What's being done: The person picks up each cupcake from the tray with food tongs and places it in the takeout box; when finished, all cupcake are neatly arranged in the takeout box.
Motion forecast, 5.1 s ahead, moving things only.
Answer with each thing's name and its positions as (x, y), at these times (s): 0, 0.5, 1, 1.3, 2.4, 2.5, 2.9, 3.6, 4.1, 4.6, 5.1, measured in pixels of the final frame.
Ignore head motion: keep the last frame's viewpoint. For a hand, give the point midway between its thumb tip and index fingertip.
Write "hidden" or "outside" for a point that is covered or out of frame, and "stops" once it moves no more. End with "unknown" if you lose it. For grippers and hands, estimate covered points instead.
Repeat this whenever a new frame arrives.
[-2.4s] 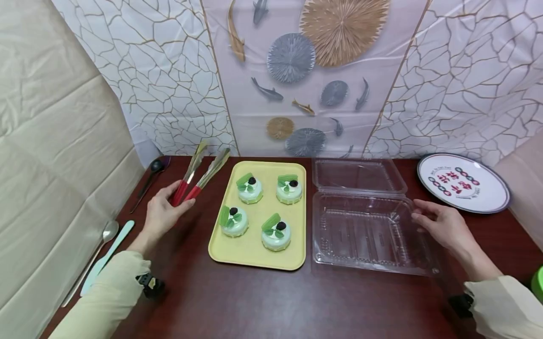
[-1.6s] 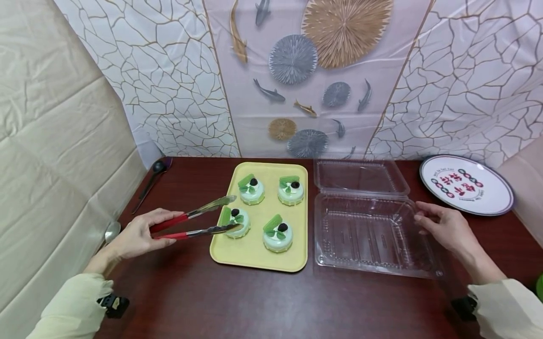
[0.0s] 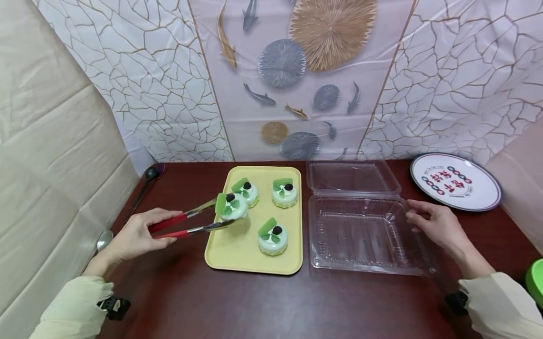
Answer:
red-handled metal tongs: (190, 222) (278, 205) (342, 226) (349, 232) (335, 224) (328, 222) (321, 219) (222, 238) (225, 245) (226, 244) (267, 212)
green and white cupcake: (232, 207) (327, 202) (388, 237) (392, 246) stops
green and white cupcake: (272, 237) (272, 237) (272, 237) (272, 237) (272, 237) (272, 237) (272, 237) (272, 237) (272, 237) (271, 235) (316, 204)
left hand: (186, 226) (270, 206) (332, 222) (341, 226) (327, 219) (320, 217) (311, 216) (217, 239) (221, 246) (221, 245) (261, 213)

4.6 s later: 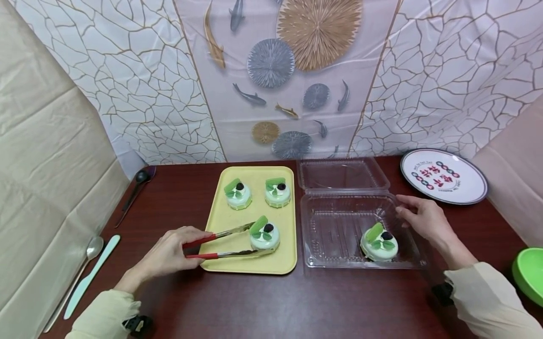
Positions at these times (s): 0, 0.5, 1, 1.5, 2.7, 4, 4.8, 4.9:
red-handled metal tongs: (219, 246) (260, 212) (309, 210) (317, 213) (327, 213) (323, 214) stops
green and white cupcake: (265, 235) (308, 203) (354, 210) (357, 215) (365, 217) stops
left hand: (214, 247) (254, 214) (302, 208) (310, 211) (320, 212) (316, 213) stops

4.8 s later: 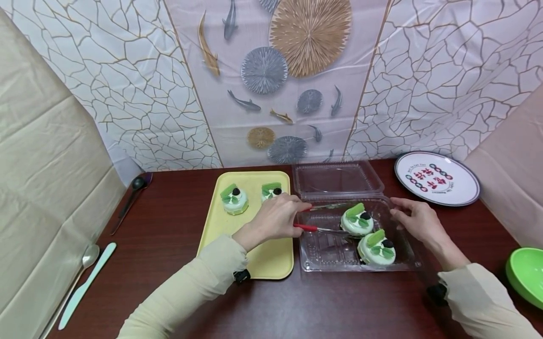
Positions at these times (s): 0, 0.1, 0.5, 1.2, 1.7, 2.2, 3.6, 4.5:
red-handled metal tongs: (316, 218) (317, 219) (318, 219) (318, 219) (317, 218) (316, 214) (193, 216) (193, 217)
left hand: (311, 218) (311, 218) (311, 217) (311, 219) (310, 218) (308, 214) (191, 218) (190, 219)

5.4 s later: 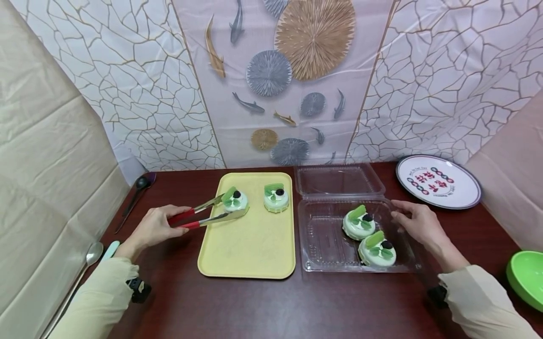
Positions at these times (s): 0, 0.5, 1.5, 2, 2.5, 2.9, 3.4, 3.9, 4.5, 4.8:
red-handled metal tongs: (199, 217) (208, 210) (301, 229) (305, 229) (304, 226) (269, 197) (231, 204) (238, 208) (235, 208) (237, 203)
green and white cupcake: (235, 202) (247, 192) (346, 243) (344, 248) (340, 251) stops
left hand: (196, 218) (205, 213) (293, 225) (297, 224) (296, 220) (263, 198) (227, 206) (234, 209) (231, 209) (232, 204)

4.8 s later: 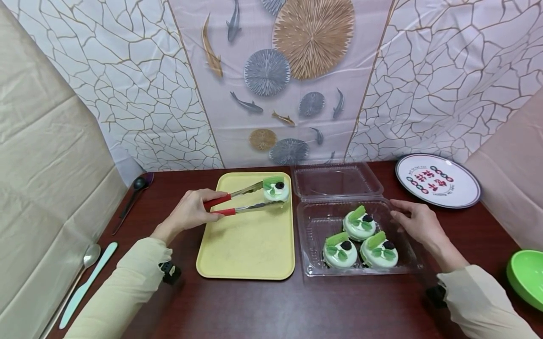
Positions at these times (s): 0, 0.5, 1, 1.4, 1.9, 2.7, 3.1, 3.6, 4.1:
red-handled metal tongs: (235, 203) (265, 207) (281, 211) (283, 212) (285, 211) (285, 210) (285, 209) (223, 184) (186, 199)
green and white cupcake: (276, 190) (313, 200) (329, 212) (329, 216) (329, 217) (324, 224) stops
left hand: (231, 205) (259, 206) (274, 209) (277, 210) (278, 208) (279, 207) (280, 207) (221, 191) (184, 209)

